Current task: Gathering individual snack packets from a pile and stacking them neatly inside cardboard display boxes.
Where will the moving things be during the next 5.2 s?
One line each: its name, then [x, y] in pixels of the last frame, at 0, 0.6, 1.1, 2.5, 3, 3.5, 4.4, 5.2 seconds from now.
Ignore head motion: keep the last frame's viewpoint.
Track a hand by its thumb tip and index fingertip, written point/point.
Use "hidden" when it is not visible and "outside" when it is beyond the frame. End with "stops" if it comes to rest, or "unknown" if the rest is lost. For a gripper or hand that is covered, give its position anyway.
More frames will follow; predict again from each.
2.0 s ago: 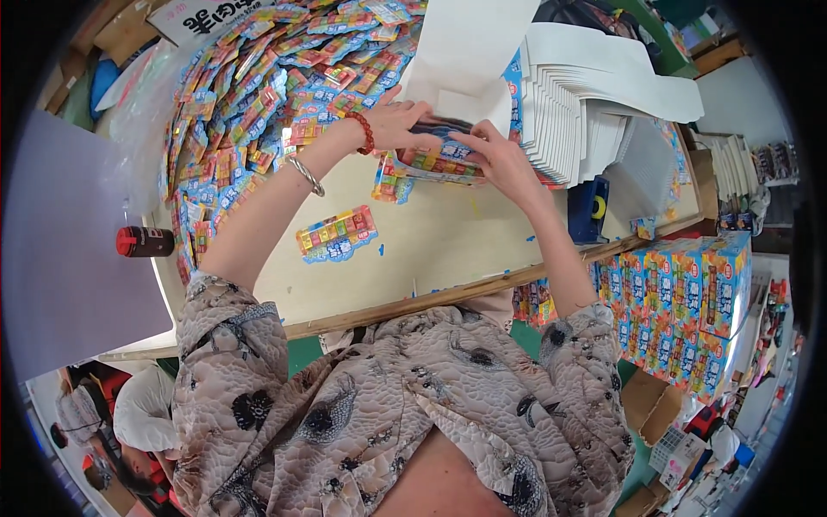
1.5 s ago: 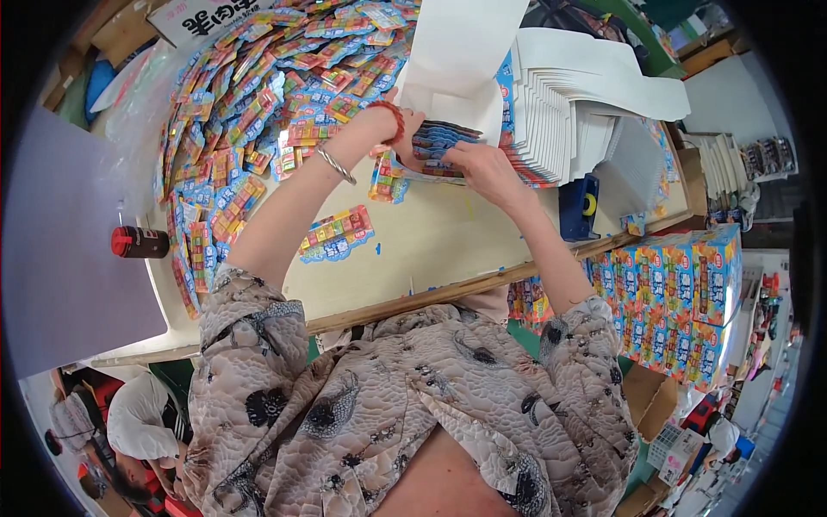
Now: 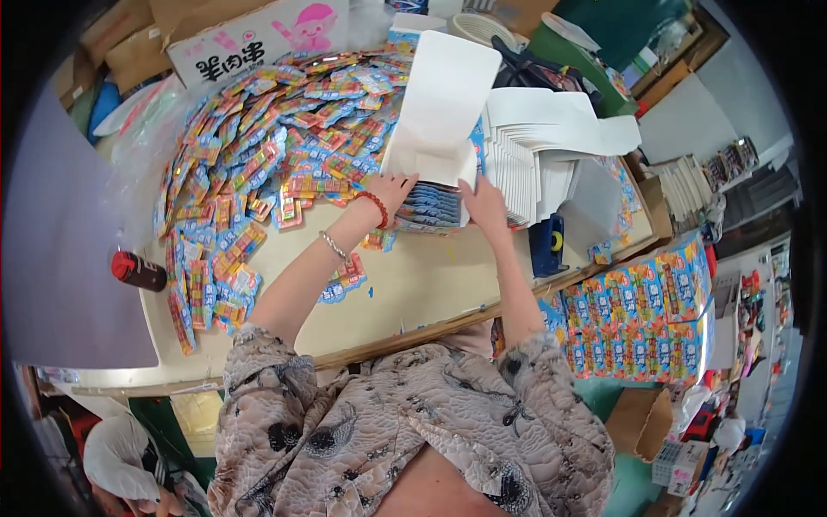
cardboard display box: [432, 168] [362, 166] [333, 160] [252, 220] stops
stack of snack packets: [430, 204] [379, 202] [344, 188] [271, 242] stops
loose heap of snack packets: [342, 116] [342, 116] [342, 116] [352, 123] [350, 111] [367, 126] [385, 175] [375, 175]
colorful snack packet: hidden hidden hidden hidden hidden hidden [448, 216] [400, 253]
left hand: [390, 231]/[415, 176] [343, 234]/[347, 178] [322, 204]/[321, 171] [352, 140]/[347, 112] [320, 82]/[324, 71] [346, 129]/[347, 113] [379, 260]/[384, 232] [363, 269]/[357, 269]
right hand: [466, 186]/[474, 185] [417, 172]/[420, 168] [379, 155]/[381, 147] [398, 103]/[403, 110] [374, 99]/[401, 97] [390, 131]/[408, 124] [460, 239]/[462, 227] [410, 281]/[406, 261]

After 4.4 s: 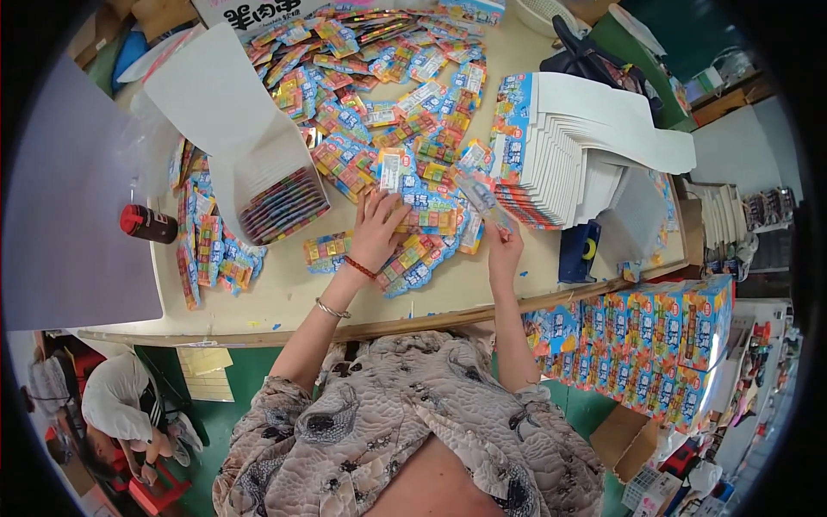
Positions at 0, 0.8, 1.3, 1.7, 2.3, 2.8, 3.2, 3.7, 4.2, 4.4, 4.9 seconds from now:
stack of snack packets: hidden [390, 232] [375, 245] [345, 260] [391, 265] [399, 301] [408, 284] [412, 287] [408, 279] [404, 287] [407, 288]
loose heap of snack packets: [413, 149] [398, 143] stops
colorful snack packet: [481, 198] [422, 232] hidden hidden hidden hidden hidden hidden hidden hidden hidden
colorful snack packet: [416, 262] [416, 262] [410, 282] [438, 244] hidden hidden hidden hidden hidden hidden hidden
colorful snack packet: hidden hidden [445, 231] [446, 238] [446, 246] [463, 256] hidden hidden hidden hidden hidden
colorful snack packet: hidden [468, 204] [468, 204] [468, 204] [468, 204] [468, 204] [468, 204] [489, 229] [413, 262] hidden hidden
colorful snack packet: hidden hidden hidden hidden hidden hidden hidden hidden [403, 212] [403, 212] [414, 194]
left hand: [399, 233]/[408, 204] [381, 241]/[375, 239] [365, 273]/[354, 250] [349, 284]/[338, 267] [380, 294]/[373, 266] [368, 313]/[384, 290] [386, 302]/[392, 260] [392, 302]/[394, 269] [391, 295]/[374, 251] [387, 302]/[375, 250] [392, 306]/[383, 271]
right hand: [489, 224]/[493, 212] [428, 263]/[426, 242] [430, 285]/[430, 253] [442, 265]/[456, 256] [460, 253]/[481, 235] [485, 248]/[472, 244] [428, 246]/[426, 231] [503, 251]/[507, 241] [449, 259]/[443, 258] [427, 237]/[427, 238] [418, 207]/[433, 173]

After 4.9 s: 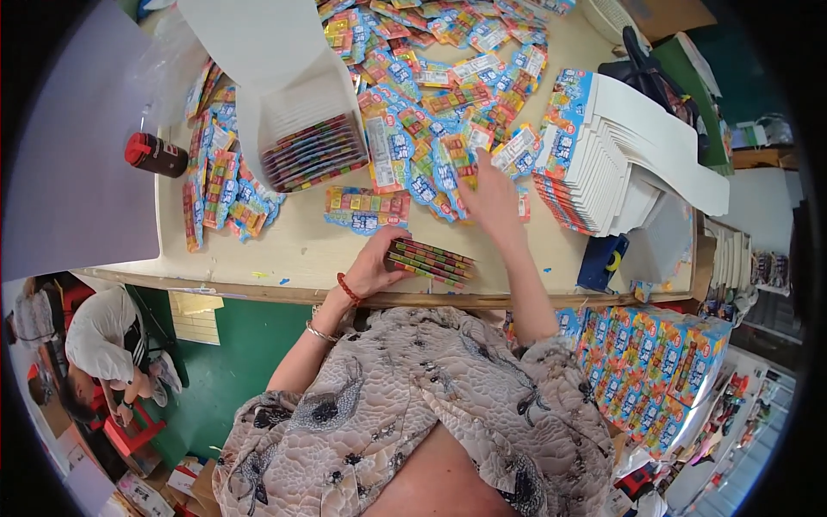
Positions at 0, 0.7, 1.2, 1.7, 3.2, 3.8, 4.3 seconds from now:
stack of snack packets: [429, 261] [434, 261] [430, 258] [432, 247] [438, 264] [448, 256] [453, 251]
colorful snack packet: [455, 165] [449, 195] [443, 208] [446, 223] hidden hidden hidden
colorful snack packet: hidden hidden [478, 158] [478, 158] [482, 154] [499, 197] [480, 229]
left hand: [410, 277]/[408, 239] [413, 273]/[411, 236] [412, 271]/[409, 236] [417, 277]/[389, 204] [422, 288]/[417, 235] [426, 278]/[427, 224] [430, 281]/[430, 193]
right hand: [457, 179]/[479, 148] [427, 173]/[433, 127] [426, 192]/[434, 163] [480, 231]/[478, 212] [435, 190]/[482, 152] [508, 207]/[514, 183] [500, 224]/[482, 213]

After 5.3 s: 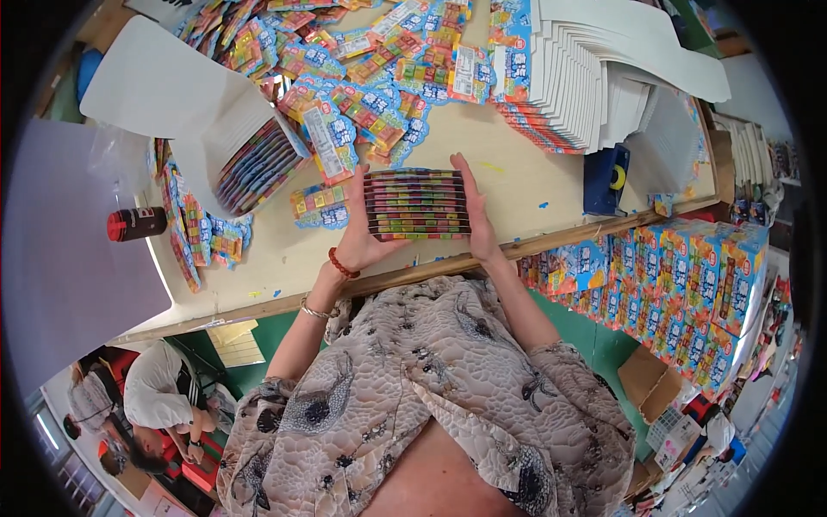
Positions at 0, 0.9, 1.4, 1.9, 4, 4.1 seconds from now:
cardboard display box: [236, 145] [236, 145] [236, 145] [236, 145] [247, 125] [249, 125]
stack of snack packets: [416, 204] [415, 206] [417, 202] [419, 205] [244, 116] [243, 115]
left hand: [413, 241]/[358, 166] [407, 245]/[365, 174] [409, 238]/[358, 165] [407, 235]/[379, 176] [232, 131]/[203, 115] [222, 134]/[197, 123]
right hand: [482, 198]/[461, 157] [459, 191]/[450, 163] [463, 188]/[459, 161] [456, 246]/[442, 164] [281, 76]/[279, 42] [286, 76]/[284, 44]

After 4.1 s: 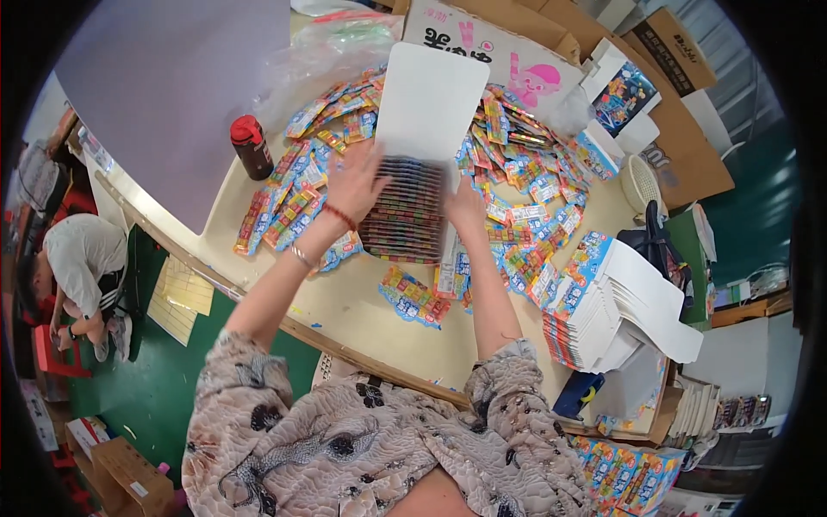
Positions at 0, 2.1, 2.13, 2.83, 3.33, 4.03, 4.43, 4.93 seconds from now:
cardboard display box: [407, 196] [497, 326] [498, 326] [480, 314] [482, 316] [477, 301] [481, 301] [481, 308]
stack of snack packets: [401, 237] [471, 348] [472, 348] [448, 318] [450, 319] [450, 326] [456, 327] [444, 341]
stack of snack packets: [410, 186] [510, 317] [511, 318] [503, 308] [504, 313] [488, 289] [494, 286] hidden
left hand: [385, 180]/[376, 151] [449, 330]/[460, 314] [446, 331]/[458, 316] [457, 372]/[473, 355] [440, 372]/[459, 356] [487, 256]/[495, 236] [493, 244]/[498, 236] [482, 245]/[488, 252]
right hand: [451, 190]/[468, 169] [500, 284]/[502, 275] [507, 278]/[508, 268] [478, 356]/[486, 354] [476, 346]/[540, 348] [524, 286]/[523, 282] [531, 291]/[534, 280] [521, 309]/[520, 292]

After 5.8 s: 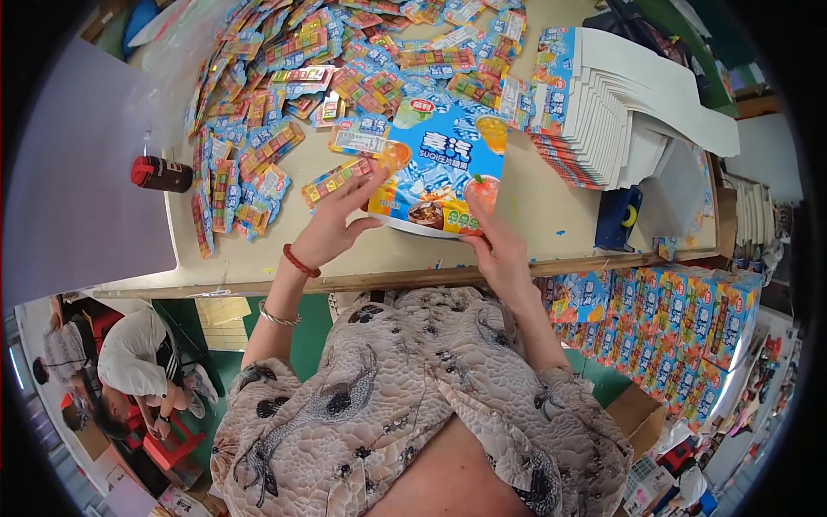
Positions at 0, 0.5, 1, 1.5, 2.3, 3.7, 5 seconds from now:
cardboard display box: [439, 168] [436, 170] [438, 168] [439, 166] [452, 165] [459, 160] [590, 320]
left hand: [380, 226]/[388, 171] [373, 223]/[380, 199] [397, 233]/[424, 214] [417, 235]/[437, 226] [440, 233]/[455, 222] [456, 232]/[468, 209] [485, 247]/[509, 231]
right hand: [469, 239]/[467, 195] [460, 247]/[456, 213] [449, 246]/[446, 225] [481, 232]/[483, 215] [609, 259]/[605, 263] [496, 250]/[489, 241] [587, 344]/[580, 333]

